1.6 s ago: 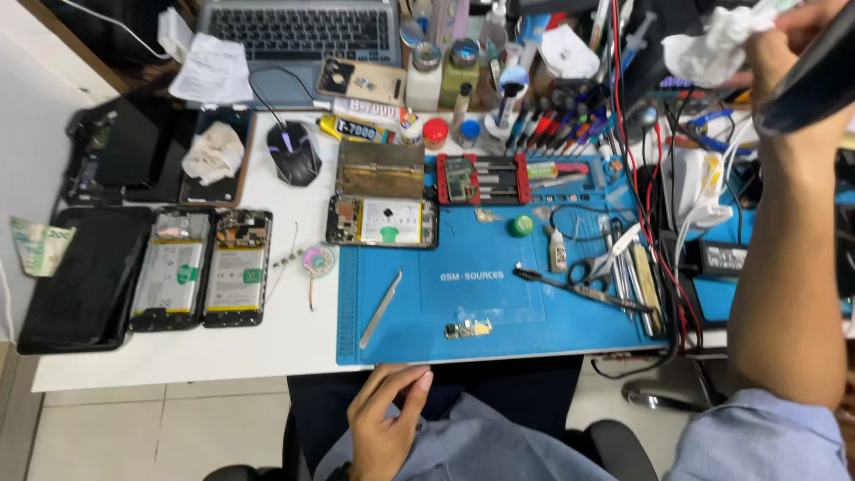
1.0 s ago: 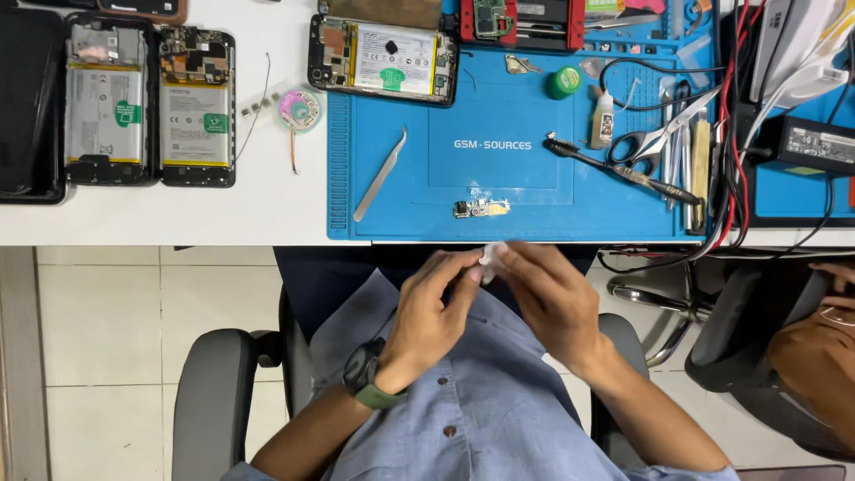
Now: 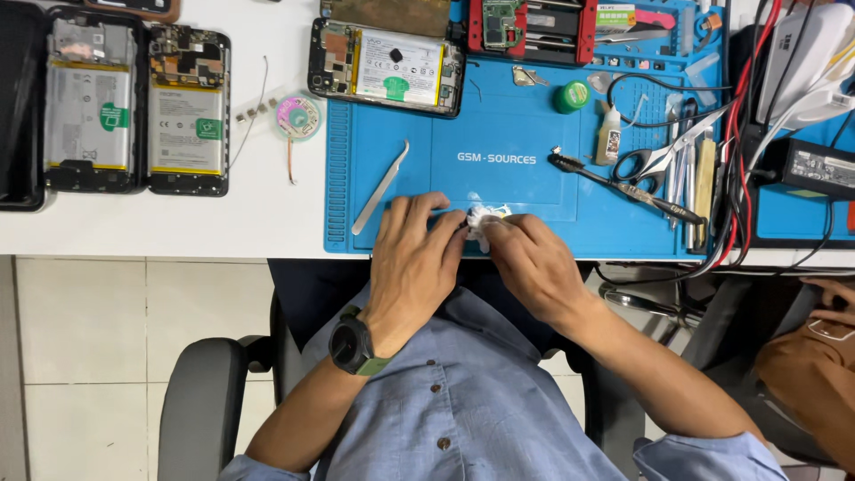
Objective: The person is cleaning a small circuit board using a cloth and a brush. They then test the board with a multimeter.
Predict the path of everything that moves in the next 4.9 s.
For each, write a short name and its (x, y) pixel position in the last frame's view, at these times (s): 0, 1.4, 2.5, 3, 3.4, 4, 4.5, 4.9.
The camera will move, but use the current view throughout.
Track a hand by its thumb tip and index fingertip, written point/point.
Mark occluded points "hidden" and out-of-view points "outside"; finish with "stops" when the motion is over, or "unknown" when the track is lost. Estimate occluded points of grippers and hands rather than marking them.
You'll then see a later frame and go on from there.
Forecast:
crumpled white tissue: (481, 223) (506, 193) (529, 184) (498, 227) (484, 234) (493, 230) (480, 221) (482, 202)
small green circuit board: (489, 214) (484, 222) (488, 225) (481, 219) (479, 222) (476, 225) (464, 222) (478, 223)
left hand: (467, 207)/(460, 199) (473, 232)/(464, 218) (468, 227)/(467, 217) (469, 225)/(468, 206) (468, 221)/(467, 205) (472, 233)/(467, 217) (463, 208)/(462, 203) (470, 216)/(465, 204)
right hand: (493, 237)/(481, 229) (518, 185)/(512, 181) (547, 179)/(553, 169) (525, 236)/(493, 226) (498, 239)/(480, 227) (517, 224)/(500, 206) (497, 215)/(508, 191) (499, 199)/(492, 172)

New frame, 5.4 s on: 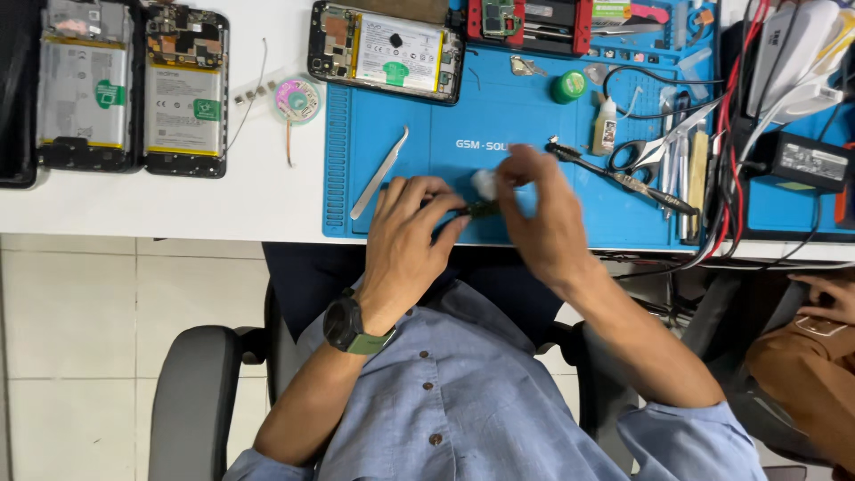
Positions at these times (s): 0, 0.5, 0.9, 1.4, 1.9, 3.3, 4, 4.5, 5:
crumpled white tissue: (485, 183) (548, 176) (545, 169) stops
small green circuit board: (481, 210) (489, 206) (510, 208) (537, 266) (587, 372) (576, 360) (594, 328) (601, 332) (588, 327)
left hand: (468, 198)/(461, 188) (477, 222)/(475, 213) (497, 218)/(484, 214) (608, 471)/(600, 442) (584, 423)/(538, 329) (568, 391)/(549, 339) (556, 349)/(532, 315) (556, 340)/(537, 328) (564, 339)/(531, 300)
right hand: (501, 183)/(507, 155) (570, 177)/(600, 158) (615, 184)/(611, 158) (589, 399)/(583, 408) (599, 395)/(627, 338) (612, 379)/(623, 323) (633, 348)/(643, 315) (637, 334)/(632, 310) (639, 333)/(628, 317)

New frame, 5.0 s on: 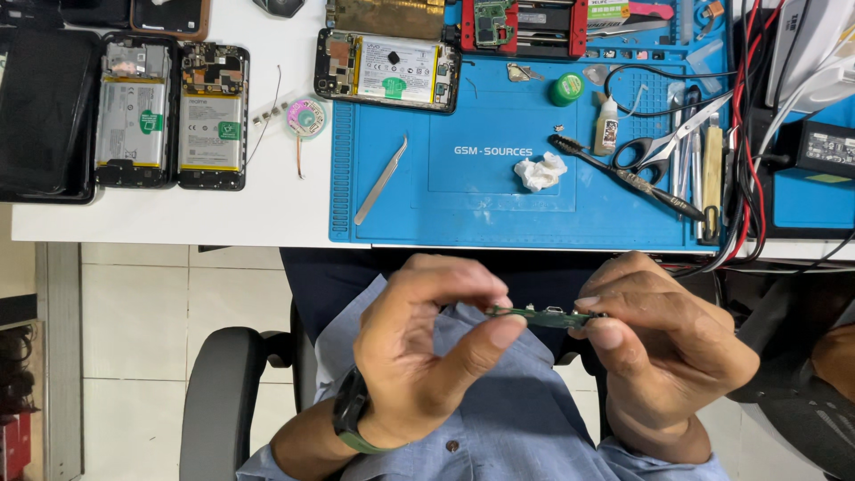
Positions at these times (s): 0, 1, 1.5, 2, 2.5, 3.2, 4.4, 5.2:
small green circuit board: (545, 317) (418, 235) (476, 217) (457, 237) (441, 236) (443, 249) (479, 238) (469, 236)
black toothbrush: (625, 178) (630, 171) (603, 240) (569, 271) (601, 247) (588, 281) (605, 230) (559, 250)
left hand: (512, 325)/(481, 288) (426, 241)/(426, 241) (478, 249)/(473, 224) (462, 271)/(454, 257) (449, 275)/(440, 250) (455, 286)/(449, 271) (484, 277)/(477, 260) (473, 282)/(469, 246)
right hand: (599, 323)/(597, 310) (641, 167)/(643, 153) (618, 246)/(601, 223) (578, 275)/(569, 243) (619, 260)/(578, 226) (584, 296)/(571, 240) (580, 236)/(628, 249) (541, 258)/(557, 236)

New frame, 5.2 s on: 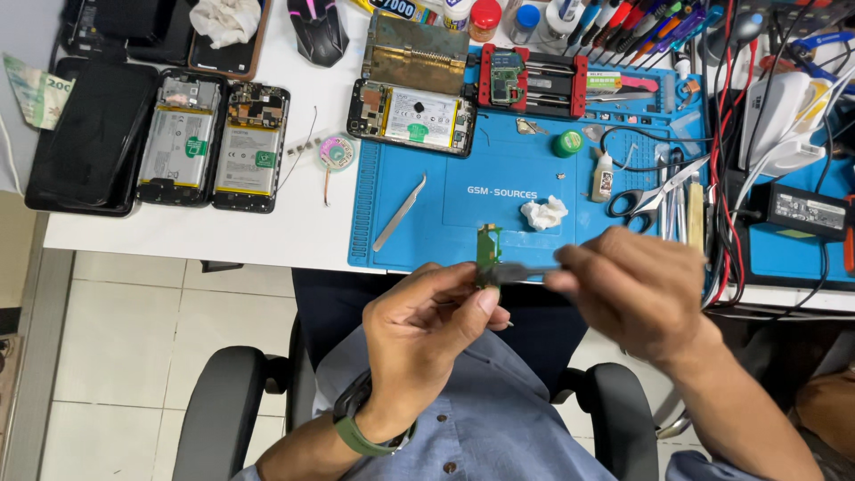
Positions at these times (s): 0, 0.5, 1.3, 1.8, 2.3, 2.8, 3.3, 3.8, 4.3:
small green circuit board: (488, 259) (487, 266) (485, 264) (477, 269) (482, 275) (491, 294) (483, 290) (477, 286) (485, 284)
black toothbrush: (568, 274) (567, 273) (555, 286) (638, 247) (571, 304) (477, 470) (440, 474) (450, 441) (457, 436)
left hand: (490, 300)/(487, 269) (491, 307)/(484, 284) (487, 305)/(481, 279) (485, 305)/(478, 289) (498, 316)/(478, 299) (505, 322)/(491, 306) (491, 307)/(482, 301) (482, 302)/(479, 300) (492, 300)/(484, 299)
right hand: (551, 281)/(564, 264) (561, 279)/(572, 265) (538, 294)/(551, 277) (633, 251)/(621, 241) (565, 307)/(571, 302) outside/(485, 416) outside/(483, 416) (429, 477)/(481, 418) (430, 468)/(490, 425)

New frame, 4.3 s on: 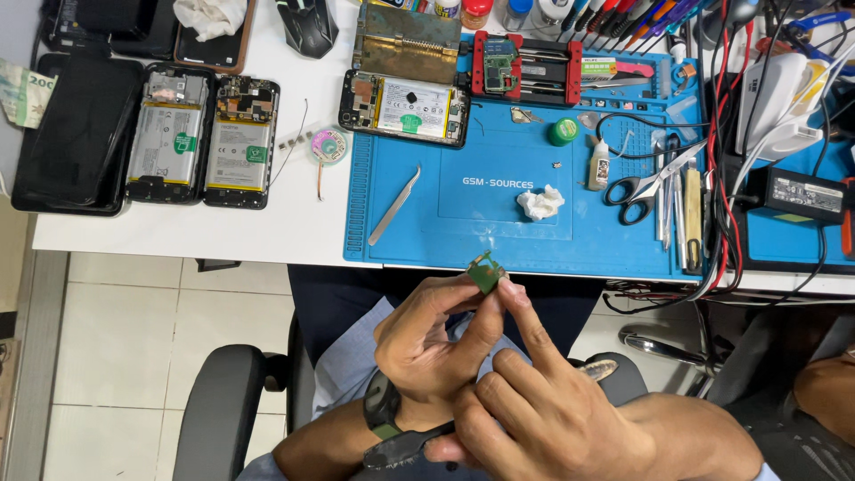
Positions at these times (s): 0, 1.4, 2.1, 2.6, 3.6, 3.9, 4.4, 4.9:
small green circuit board: (486, 274) (549, 323) (567, 348) (569, 343) (559, 316) (558, 337) (565, 340) (564, 340)
black toothbrush: (461, 428) (698, 369) (701, 382) (699, 379) (693, 354) (694, 391) (697, 403) (695, 404)
left hand: (494, 290)/(486, 289) (518, 350)/(499, 301) (530, 362)/(522, 330) (529, 355)/(524, 322) (521, 330)/(505, 304) (531, 359)/(516, 314) (530, 352)/(523, 318) (528, 351)/(523, 324)
right hand: (435, 460)/(495, 416) (593, 347)/(626, 315) (598, 365)/(719, 339) (596, 360)/(714, 348) (600, 325)/(623, 313) (589, 355)/(624, 338) (595, 353)/(633, 343) (598, 347)/(633, 347)

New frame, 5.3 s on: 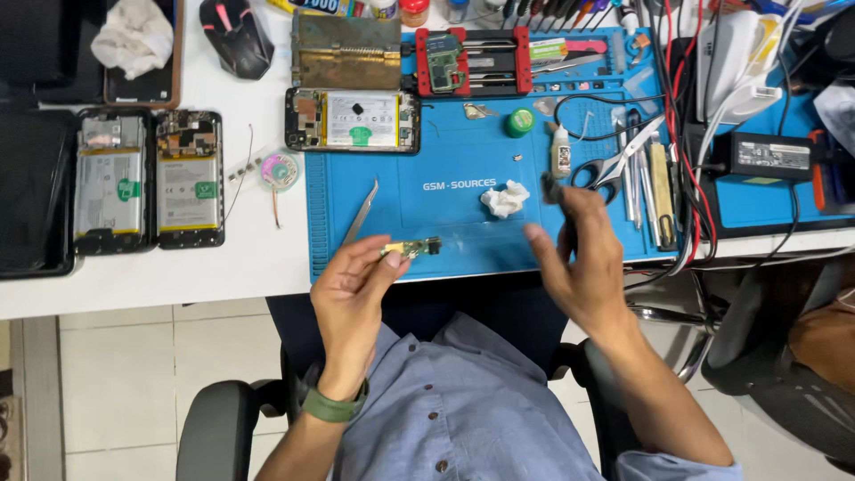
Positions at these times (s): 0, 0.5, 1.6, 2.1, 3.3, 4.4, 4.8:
small green circuit board: (412, 249) (423, 248) (451, 247) (459, 243) (465, 255) stops
black toothbrush: (565, 230) (638, 179) stops
white charging cable: hidden hidden (650, 250) (628, 299) (620, 318) stops
left hand: (397, 257)/(387, 238) (407, 251)/(403, 238) (436, 254)/(435, 249) (442, 251)/(445, 247) (454, 253)/(451, 254) (456, 252)/(454, 239) (454, 253)/(451, 239)
right hand: (532, 225)/(554, 196) (673, 162)/(673, 147) (615, 271)/(611, 269) (605, 409)/(591, 422) (461, 276)/(456, 288) (449, 278)/(461, 305) (447, 279)/(458, 303)

